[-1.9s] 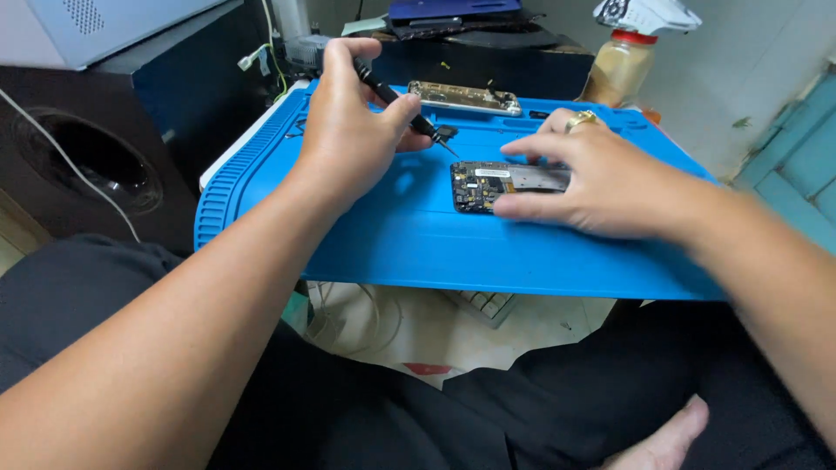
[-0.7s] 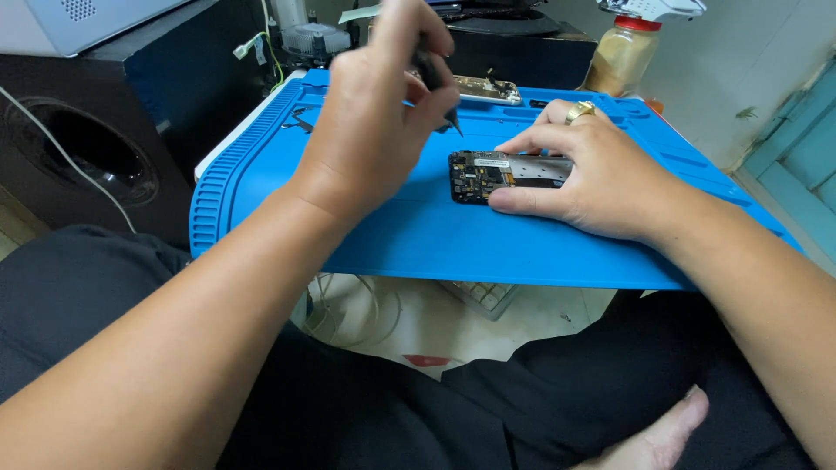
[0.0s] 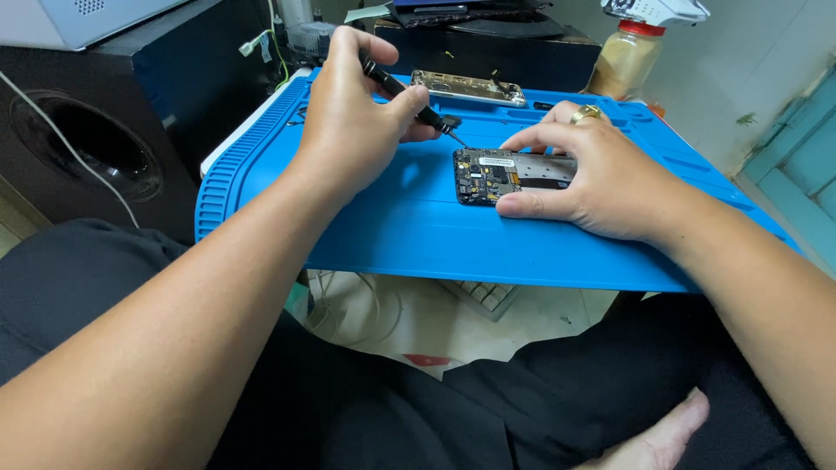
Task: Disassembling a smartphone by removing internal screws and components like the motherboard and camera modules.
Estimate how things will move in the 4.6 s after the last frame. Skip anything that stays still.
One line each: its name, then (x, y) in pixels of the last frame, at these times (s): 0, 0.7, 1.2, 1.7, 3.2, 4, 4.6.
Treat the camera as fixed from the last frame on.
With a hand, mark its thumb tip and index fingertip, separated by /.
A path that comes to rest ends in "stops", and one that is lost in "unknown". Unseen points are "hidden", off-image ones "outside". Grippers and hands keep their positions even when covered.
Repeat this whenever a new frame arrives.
black precision screwdriver: (405, 98) (411, 116) (413, 114) (415, 96) (384, 109) (397, 93) (415, 90)
left hand: (424, 91)/(394, 58) (419, 96)/(388, 78) (421, 91)/(388, 83) (422, 82)/(381, 68) (376, 70)/(355, 53) (419, 101)/outside (440, 93)/(404, 12)
right hand: (500, 203)/(499, 150) (500, 203)/(497, 151) (501, 206)/(501, 144) (501, 213)/(514, 122) (491, 209)/(455, 137) (488, 214)/(460, 150) (522, 202)/(510, 165)

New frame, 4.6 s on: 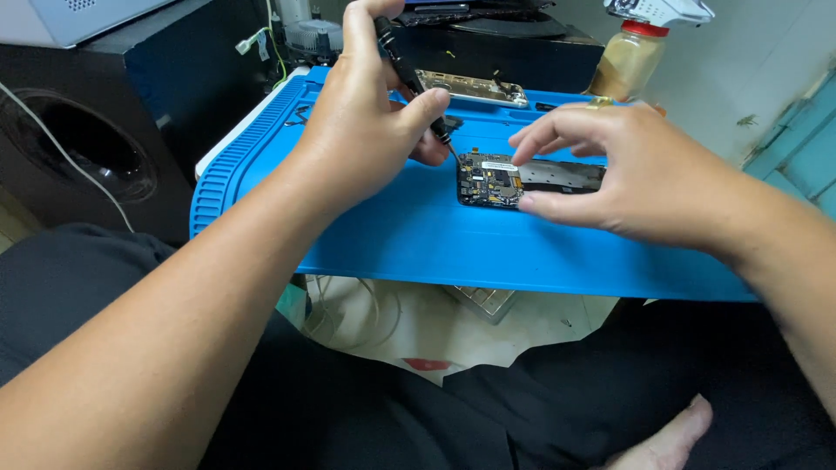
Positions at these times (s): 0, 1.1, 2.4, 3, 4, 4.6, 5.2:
black precision screwdriver: (415, 89) (444, 115) (413, 97) (407, 95) (421, 125) (414, 122) (413, 120)
smartphone motherboard: (490, 180) (488, 182) (492, 158) (490, 158) (494, 166) stops
left hand: (441, 92)/(405, 8) (467, 115)/(434, 50) (442, 98)/(396, 38) (429, 87)/(389, 36) (439, 125)/(461, 128) (439, 111)/(456, 116) (435, 109)/(454, 112)
right hand: (525, 205)/(513, 167) (516, 209)/(508, 184) (507, 177)/(504, 174) (505, 184)/(504, 190) (526, 197)/(511, 126) (538, 169)/(489, 136) (540, 166)/(462, 151)

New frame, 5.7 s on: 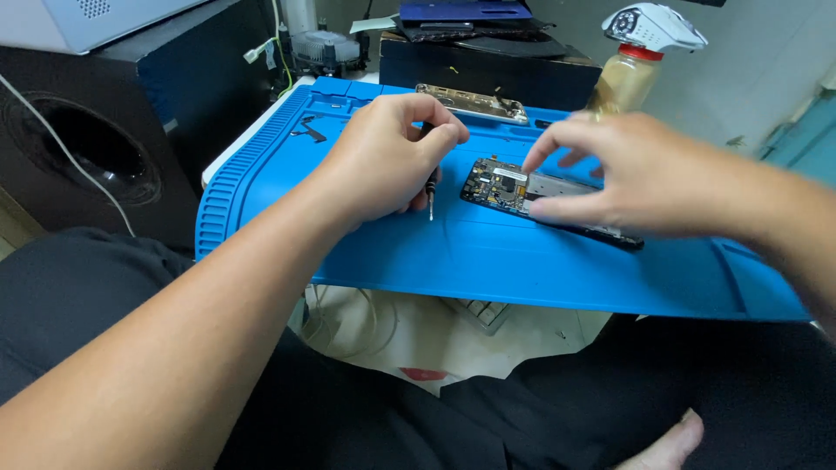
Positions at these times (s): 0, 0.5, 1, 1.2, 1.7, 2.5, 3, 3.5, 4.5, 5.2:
black precision screwdriver: (430, 146) (433, 149) (488, 104) (489, 110) (493, 116) (548, 120) (539, 112) (533, 116) stops
left hand: (457, 125)/(466, 142) (437, 116)/(461, 103) (511, 103)/(490, 18) (513, 116)/(493, 30) (515, 123)/(497, 41) (541, 137)/(582, 29) (541, 123)/(570, 29) (533, 130)/(553, 30) (526, 131)/(544, 28) (525, 135)/(541, 29)
right hand: (533, 215)/(523, 176) (533, 225)/(517, 165) (534, 215)/(519, 163) (533, 215)/(517, 163) (535, 214)/(516, 164) (532, 214)/(526, 152) (533, 214)/(525, 157) (535, 217)/(522, 164) (519, 212)/(516, 186) (509, 208)/(509, 194)

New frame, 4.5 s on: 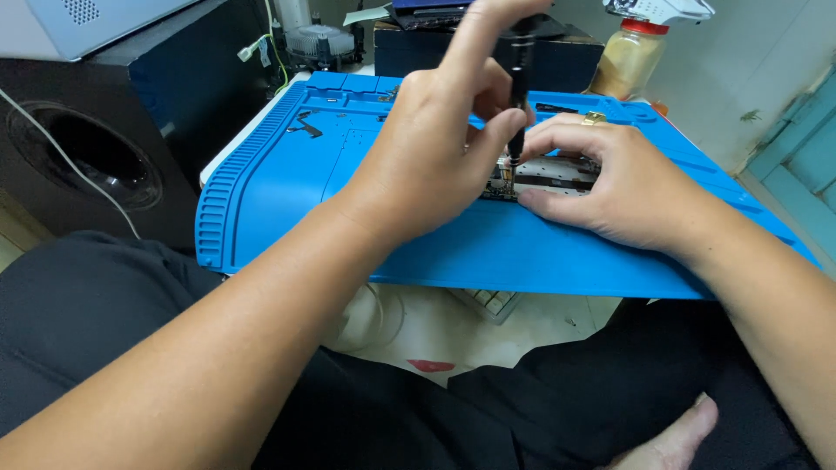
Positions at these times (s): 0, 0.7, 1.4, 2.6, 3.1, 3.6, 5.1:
black precision screwdriver: (519, 99) (520, 98) (475, 97) (417, 186) (418, 184) (418, 183) (437, 187)
smartphone motherboard: (498, 184) (501, 183) (488, 175) (477, 179) (478, 176) (478, 173) (492, 140)
left hand: (520, 113)/(531, 2) (519, 117)/(529, 3) (495, 107)/(462, 7) (436, 113)/(449, 60) (423, 124)/(416, 118) (431, 147)/(447, 159) (485, 123)/(478, 167)
right hand: (518, 197)/(514, 171) (507, 193)/(507, 179) (501, 185)/(518, 189) (341, 67)/(334, 59) (195, 151)/(240, 170) (510, 192)/(498, 145) (506, 175)/(497, 109)

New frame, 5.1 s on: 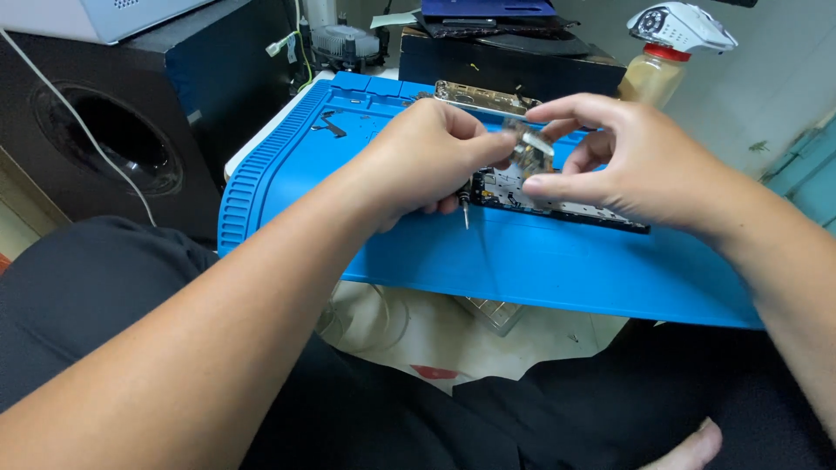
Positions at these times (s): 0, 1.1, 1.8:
smartphone motherboard: (525, 154) (508, 174) (508, 174)
left hand: (518, 137)/(506, 179) (489, 152)/(487, 186) (486, 152)/(484, 184)
right hand: (531, 189)/(525, 122) (536, 188)/(531, 166) (535, 192)/(531, 172)

